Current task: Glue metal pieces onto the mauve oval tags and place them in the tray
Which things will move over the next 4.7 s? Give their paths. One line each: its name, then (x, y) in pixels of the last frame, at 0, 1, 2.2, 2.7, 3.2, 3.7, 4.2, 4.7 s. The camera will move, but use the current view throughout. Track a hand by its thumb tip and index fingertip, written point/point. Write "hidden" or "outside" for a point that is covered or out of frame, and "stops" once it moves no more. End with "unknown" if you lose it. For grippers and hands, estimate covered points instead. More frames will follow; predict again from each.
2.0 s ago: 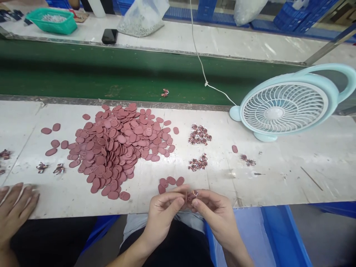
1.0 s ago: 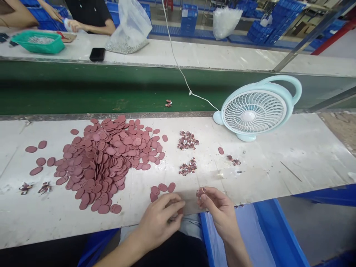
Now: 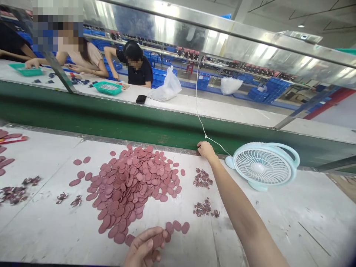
mauve oval tag: (172, 242) (182, 242) (188, 246) (187, 248) (188, 247) (188, 241) (256, 266) outside
small metal clasp: (199, 146) (207, 237) (196, 237) (195, 239) (196, 238) (197, 235) (263, 263) outside
mauve oval tag: (169, 227) (169, 227) (169, 227) (169, 227) (169, 227) (169, 227) (170, 230) (166, 233)
right hand: (195, 147)/(196, 144) (209, 239)/(207, 239) (194, 243)/(192, 247) (192, 242)/(191, 246) (194, 245)/(193, 247) (193, 240)/(188, 236) outside outside

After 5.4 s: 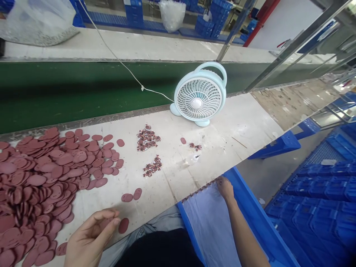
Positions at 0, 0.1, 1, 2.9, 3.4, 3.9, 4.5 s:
clear plastic glue bottle: (189, 161) (189, 161) (189, 161) (174, 210) hidden hidden (187, 165)
mauve oval tag: (106, 222) (105, 223) hidden (128, 223) (127, 223) (129, 220) (122, 224)
left hand: (121, 220)/(113, 214) (119, 220)/(114, 215) (124, 219)/(131, 204) (128, 228)/(134, 211) (127, 225)/(133, 211) (128, 223)/(134, 209) (120, 227)/(125, 213)
right hand: (215, 178)/(217, 175) (217, 176)/(218, 174) (130, 218)/(130, 225) (154, 218)/(158, 200) unknown

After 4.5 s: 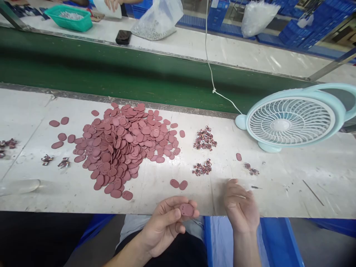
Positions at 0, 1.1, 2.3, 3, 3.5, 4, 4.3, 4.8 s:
mauve oval tag: (187, 210) (185, 204) (187, 206) (223, 214) (273, 232) (261, 219) hidden hidden
small metal clasp: hidden (208, 209) (192, 203) (230, 218) (277, 236) hidden hidden hidden
mauve oval tag: (175, 183) (175, 183) (175, 183) (175, 184) (167, 184) (159, 183) (157, 180) (184, 203)
left hand: (182, 210)/(187, 201) (183, 210)/(183, 198) (187, 212)/(185, 216) (180, 199)/(183, 190) (176, 190)/(175, 187) (170, 191)/(168, 181) (165, 186)/(162, 175) (187, 205)/(190, 195)
right hand: (246, 187)/(240, 179) (210, 204)/(206, 204) (192, 208)/(190, 207) (234, 219)/(232, 212) (277, 227)/(274, 227) (260, 215)/(263, 213) (279, 215)/(282, 215) (258, 191)/(238, 182)

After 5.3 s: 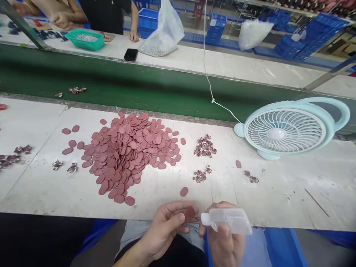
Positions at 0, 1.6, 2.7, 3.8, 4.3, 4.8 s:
clear plastic glue bottle: (228, 221) hidden (238, 192) stops
mauve oval tag: (189, 214) (188, 212) (175, 204) (186, 215) (189, 216) (193, 208)
small metal clasp: hidden hidden (199, 183) (191, 213) (194, 213) (197, 208)
left hand: (186, 214)/(192, 205) (185, 211)/(191, 203) (174, 203)/(179, 197) (185, 216)/(185, 223) (186, 217)/(187, 224) (182, 211)/(186, 211)

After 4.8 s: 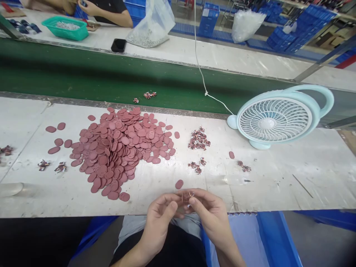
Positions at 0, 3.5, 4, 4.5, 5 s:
clear plastic glue bottle: (231, 179) hidden (240, 180) (220, 191) (213, 199)
mauve oval tag: hidden hidden (178, 193) (183, 199) (177, 197)
right hand: (192, 199)/(187, 193) (229, 178)/(217, 180) (241, 177)/(232, 173) (224, 190)/(208, 181) (205, 200)/(205, 189)

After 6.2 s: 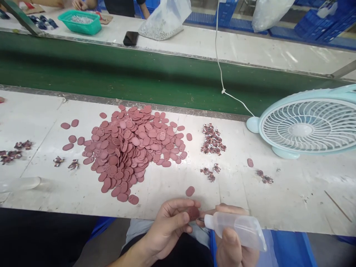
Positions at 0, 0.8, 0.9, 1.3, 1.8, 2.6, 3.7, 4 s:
clear plastic glue bottle: (236, 228) (253, 192) stops
mauve oval tag: (192, 213) (184, 203) (182, 202) (183, 207) (191, 212) (193, 212) (258, 250) (236, 242)
small metal clasp: hidden hidden hidden (218, 172) (198, 214) (198, 210) (265, 256) (240, 248)
mauve oval tag: (190, 191) (190, 191) (190, 191) (190, 191) (190, 191) (190, 191) (195, 192) (211, 202)
left hand: (190, 215)/(192, 203) (181, 204)/(185, 195) (180, 203)/(184, 194) (179, 208)/(184, 198) (188, 217)/(188, 204) (192, 216)/(191, 222) (193, 197)/(200, 191) (200, 200)/(204, 194)
right hand: (224, 227)/(220, 210) (259, 197)/(249, 187) (236, 189)/(233, 185) (217, 168)/(218, 170) (197, 217)/(194, 208) (198, 215)/(194, 211) (268, 253)/(264, 245) (238, 242)/(234, 240)

